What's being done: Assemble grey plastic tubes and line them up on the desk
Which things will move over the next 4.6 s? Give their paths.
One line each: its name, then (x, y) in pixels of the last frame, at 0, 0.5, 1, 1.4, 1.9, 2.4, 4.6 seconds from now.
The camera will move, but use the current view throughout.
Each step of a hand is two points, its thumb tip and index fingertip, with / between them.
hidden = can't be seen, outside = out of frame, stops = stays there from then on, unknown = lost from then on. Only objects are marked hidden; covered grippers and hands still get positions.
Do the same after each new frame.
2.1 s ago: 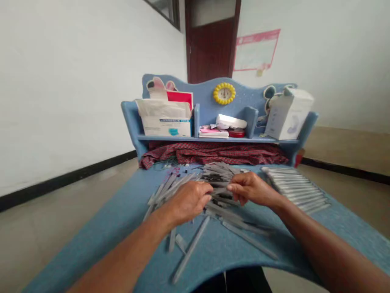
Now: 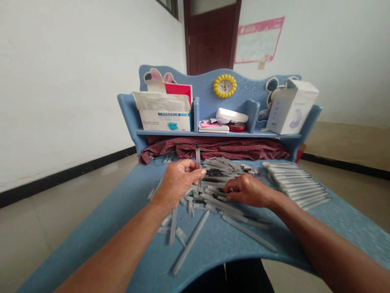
grey plastic pen tube: (199, 167) (198, 169) (196, 169) (195, 166) (192, 166) (198, 171) (276, 156)
translucent pen cap: hidden hidden (227, 187) (229, 180) (221, 181) (218, 183) hidden
left hand: (208, 172)/(204, 174) (208, 174)/(205, 175) (207, 169)/(202, 171) (201, 167)/(201, 167) (200, 166)/(199, 166) (204, 170)/(203, 173) (220, 178)/(213, 192)
right hand: (231, 196)/(228, 199) (227, 198)/(224, 202) (232, 191)/(227, 192) (226, 185)/(229, 183) (218, 186)/(226, 183) (217, 188)/(218, 186) (271, 154)/(270, 155)

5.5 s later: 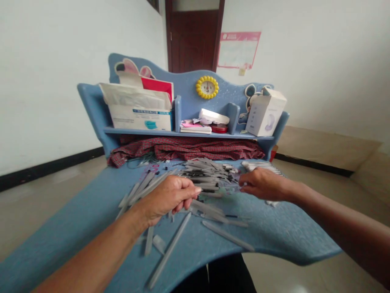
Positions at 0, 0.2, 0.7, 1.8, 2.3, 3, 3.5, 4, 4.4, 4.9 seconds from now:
grey plastic pen tube: hidden hidden hidden (191, 188) (187, 199) (186, 191) (185, 185) (186, 183) (178, 175) (174, 171)
thin black pen refill: (233, 216) (233, 216) (233, 216) (235, 217) (239, 207) (221, 216) (216, 222) (217, 216) (212, 198) (214, 186)
left hand: (202, 190)/(195, 201) (203, 191)/(196, 202) (205, 194)/(197, 203) (192, 171)/(192, 179) (199, 181)/(199, 189) (192, 174)/(191, 181) (184, 169)/(185, 174) (185, 170)/(185, 175) (177, 166)/(178, 169) (173, 163)/(174, 170)
right hand: (243, 189)/(244, 190) (238, 229)/(243, 228) (240, 236)/(245, 235) (244, 217)/(241, 219) (259, 205)/(257, 212) (251, 230)/(252, 237) (246, 244)/(243, 248) (244, 240)/(241, 244) (237, 212)/(237, 218) (232, 194)/(235, 200)

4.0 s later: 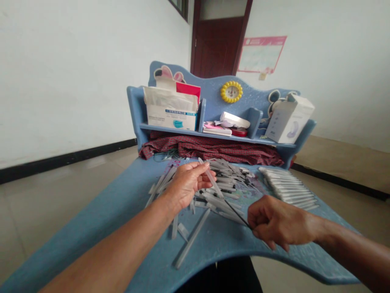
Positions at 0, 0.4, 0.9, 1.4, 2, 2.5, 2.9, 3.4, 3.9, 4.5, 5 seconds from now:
grey plastic pen tube: (210, 177) (203, 169) (201, 165) (198, 162) (202, 159) (205, 159) (199, 156) (199, 158) (203, 161) (206, 163) (206, 163)
thin black pen refill: (236, 212) (233, 195) (235, 183) (224, 171) (207, 159) hidden hidden hidden hidden hidden hidden
left hand: (210, 165)/(210, 170) (204, 161)/(204, 164) (200, 158)/(200, 164) (195, 156)/(196, 161) (194, 157)/(199, 158) (197, 158)/(201, 158) (191, 155)/(194, 155) (195, 157)/(198, 157) (198, 159)/(202, 161) (200, 160)/(205, 162) (201, 161)/(205, 163)
right hand: (266, 238)/(262, 241) (260, 210)/(260, 216) (256, 193)/(258, 199) (253, 178)/(257, 184) (217, 163)/(220, 161) (221, 160)/(225, 165) (247, 175)/(245, 177) (254, 184)/(251, 186) (253, 185)/(251, 188) (255, 183)/(252, 186) (259, 184)/(256, 188)

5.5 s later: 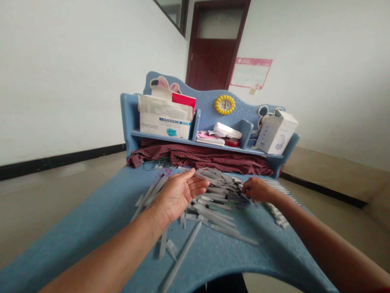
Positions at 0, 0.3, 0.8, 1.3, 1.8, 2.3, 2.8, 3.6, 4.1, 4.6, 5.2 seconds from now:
small black pen tip: hidden hidden hidden hidden hidden (228, 198) (228, 195) (227, 194) (224, 193) stops
left hand: (195, 172)/(200, 175) (195, 173)/(200, 176) (198, 173)/(201, 177) (198, 174)/(201, 176) (198, 173)/(201, 176) (199, 173)/(202, 177) (199, 174)/(203, 178) (199, 174)/(203, 177) (201, 175)/(203, 179) stops
right hand: (252, 195)/(244, 199) (244, 196)/(236, 196) (239, 207)/(234, 212) (236, 212)/(231, 213) (234, 212)/(229, 214) (232, 202)/(229, 201) (230, 194)/(228, 194) (229, 198)/(229, 194) (220, 198)/(227, 198) (220, 198)/(225, 199) (225, 190)/(222, 188)

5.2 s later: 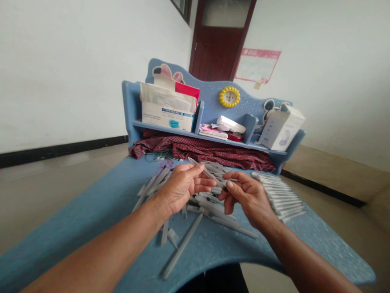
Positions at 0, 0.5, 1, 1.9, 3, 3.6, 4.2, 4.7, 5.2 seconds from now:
grey plastic pen tube: (207, 172) (206, 171) (206, 172) (206, 173) (210, 174) (212, 175) (213, 178) (213, 184) (214, 194)
small black pen tip: (225, 186) (225, 186) (225, 188) (224, 189) (228, 191) (230, 194) (231, 198) (225, 207) (216, 223)
left hand: (205, 167)/(207, 172) (205, 167)/(205, 171) (204, 167)/(205, 172) (205, 168)/(206, 172) (209, 171)/(210, 173) (211, 173)/(213, 174) (213, 175)/(215, 176) (216, 175)/(213, 185) (223, 181)/(214, 191)
right hand: (228, 182)/(225, 180) (224, 187)/(223, 199) (222, 191)/(224, 196) (222, 190)/(225, 196) (230, 190)/(228, 205) (232, 195)/(230, 209) (234, 196)/(230, 215) (230, 204)/(230, 208) (223, 209)/(213, 200)

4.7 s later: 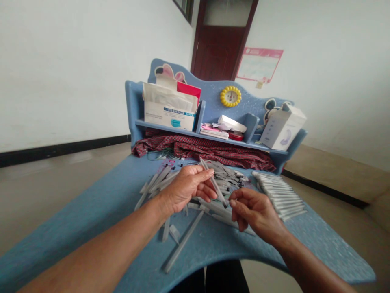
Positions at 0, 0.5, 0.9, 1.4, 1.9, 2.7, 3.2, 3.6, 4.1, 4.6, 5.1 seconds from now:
grey plastic pen tube: (213, 181) (214, 191) (212, 194) (212, 200) (215, 205) (232, 206) (267, 193) (269, 201) (260, 228) (250, 225) (251, 223)
small black pen tip: (225, 204) (216, 219) (209, 222) (206, 229) (204, 229) (223, 226) (259, 202) (266, 213) (279, 234) hidden hidden
left hand: (216, 173)/(213, 182) (223, 178)/(214, 189) (222, 181)/(213, 192) (225, 185)/(212, 196) (225, 183)/(214, 199) (224, 183)/(214, 193) (222, 180)/(212, 193) (223, 188)/(213, 198) (206, 205)/(205, 209) (203, 209)/(203, 214) (202, 209)/(201, 214)
right hand: (229, 201)/(230, 205) (223, 206)/(213, 197) (220, 210)/(209, 203) (221, 207)/(209, 205) (221, 207)/(215, 210) (238, 208)/(233, 210) (275, 195)/(268, 195) (275, 202)/(266, 198) (249, 231)/(242, 235) (236, 223)/(230, 228) (237, 218)/(232, 225)

